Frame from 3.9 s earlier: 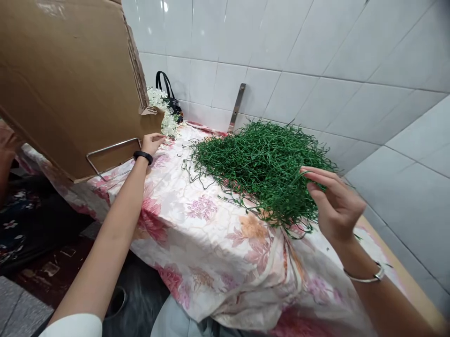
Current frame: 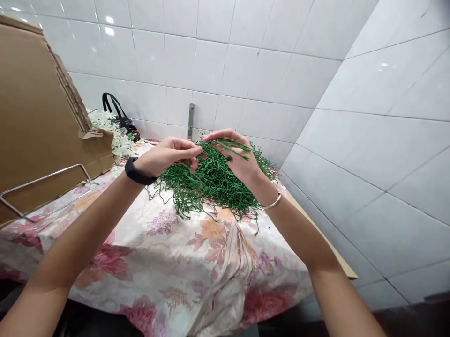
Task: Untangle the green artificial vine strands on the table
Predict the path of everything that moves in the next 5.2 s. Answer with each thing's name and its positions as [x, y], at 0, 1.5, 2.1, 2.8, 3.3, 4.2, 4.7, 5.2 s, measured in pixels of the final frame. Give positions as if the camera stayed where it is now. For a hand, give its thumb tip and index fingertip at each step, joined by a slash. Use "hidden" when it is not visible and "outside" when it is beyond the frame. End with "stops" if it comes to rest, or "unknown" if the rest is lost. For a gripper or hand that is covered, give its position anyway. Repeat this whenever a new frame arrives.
small bunch of green vine strands: [207, 159] [216, 199] [212, 202] stops
left hand: [204, 149]/[202, 160] [217, 199]/[223, 187] [218, 205]/[216, 201] [215, 200]/[215, 198] [216, 203]/[215, 201] [217, 202]/[213, 197] stops
right hand: [217, 146]/[213, 137] [222, 200]/[221, 194] [221, 202]/[218, 194] [223, 199]/[216, 191] [220, 202]/[214, 189] [222, 197]/[220, 179] [222, 196]/[216, 187] [219, 199]/[217, 204]

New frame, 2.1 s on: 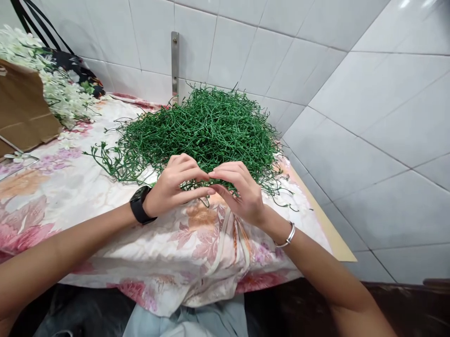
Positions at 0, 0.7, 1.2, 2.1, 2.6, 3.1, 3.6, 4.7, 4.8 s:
left hand: [211, 191]/[208, 184] [207, 183]/[207, 180] [208, 186]/[207, 184] [209, 186]/[204, 179] [207, 185]/[204, 180] [206, 182]/[203, 179] [204, 178]/[202, 176] [212, 193]/[206, 196] [213, 193]/[204, 198]
right hand: [214, 187]/[210, 178] [218, 182]/[207, 171] [213, 186]/[204, 169] [217, 179]/[214, 153] [217, 178]/[209, 164] [213, 181]/[209, 187] [212, 182]/[207, 177] [221, 178]/[214, 168] [222, 178]/[216, 169]

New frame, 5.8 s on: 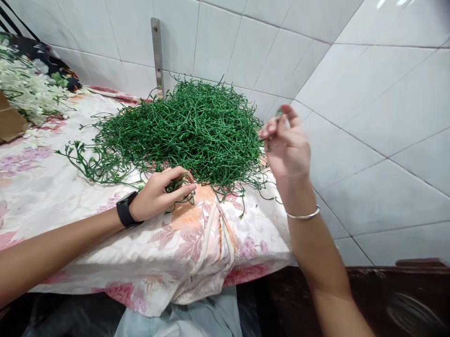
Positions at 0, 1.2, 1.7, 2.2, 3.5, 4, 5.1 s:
left hand: [193, 186]/[192, 183] [192, 188]/[188, 179] [189, 179]/[188, 179] [193, 185]/[188, 189] [182, 179]/[187, 155] [188, 184]/[193, 156] [190, 189]/[192, 178]
right hand: [278, 117]/[277, 109] [197, 185]/[203, 186] [193, 188]/[190, 161] [203, 175]/[198, 159] [210, 165]/[206, 161] [196, 180]/[198, 182] [201, 182]/[201, 179]

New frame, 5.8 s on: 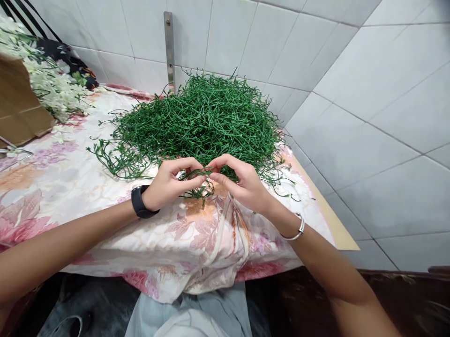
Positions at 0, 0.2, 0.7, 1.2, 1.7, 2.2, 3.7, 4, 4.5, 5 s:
left hand: [206, 179]/[204, 179] [204, 179]/[201, 180] [208, 181]/[208, 179] [215, 182]/[214, 180] [206, 176]/[206, 174] [206, 174]/[208, 162] [207, 187]/[213, 160] [207, 192]/[214, 164] [210, 177]/[213, 164] [209, 176]/[205, 172]
right hand: [214, 174]/[209, 170] [214, 174]/[209, 174] [217, 175]/[212, 175] [229, 164]/[228, 151] [291, 119]/[285, 110] [227, 161]/[224, 157] [216, 175]/[216, 174] [218, 169]/[217, 171] [216, 177]/[212, 180] [210, 192]/[206, 180]

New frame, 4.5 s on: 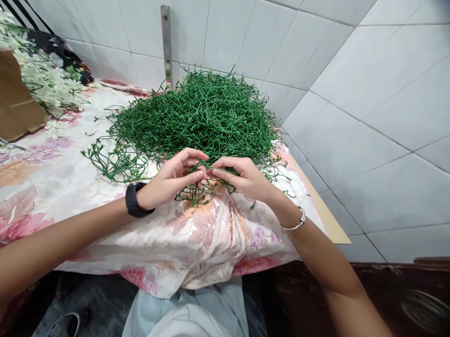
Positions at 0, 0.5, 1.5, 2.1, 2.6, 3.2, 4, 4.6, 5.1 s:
left hand: [207, 172]/[211, 160] [207, 172]/[203, 168] [207, 169]/[203, 179] [206, 173]/[203, 180] [206, 171]/[204, 178] [208, 167]/[208, 177] [191, 168]/[194, 158] [206, 172]/[208, 153] [207, 176]/[204, 164]
right hand: [214, 172]/[209, 175] [208, 187]/[204, 175] [218, 166]/[222, 181] [217, 173]/[205, 154] [216, 168]/[214, 157] [219, 163]/[234, 157] [234, 155]/[225, 152] [210, 178]/[210, 174] [213, 177]/[213, 177]

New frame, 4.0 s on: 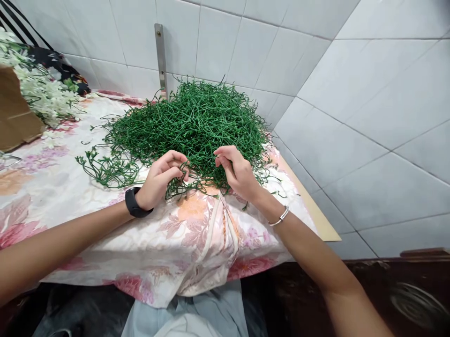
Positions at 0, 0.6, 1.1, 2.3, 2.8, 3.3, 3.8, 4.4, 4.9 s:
left hand: [183, 172]/[186, 162] [196, 174]/[198, 156] [199, 179]/[195, 167] [193, 171]/[190, 168] [193, 169]/[190, 167] [193, 171]/[195, 161] [198, 180]/[200, 174] [197, 178]/[196, 172] [197, 179]/[194, 174]
right hand: [223, 158]/[216, 156] [202, 180]/[201, 177] [204, 180]/[204, 180] [207, 176]/[214, 174] [209, 174]/[215, 173] [204, 180]/[201, 174] [201, 183]/[202, 181] [202, 179]/[203, 176] [199, 188]/[197, 176]

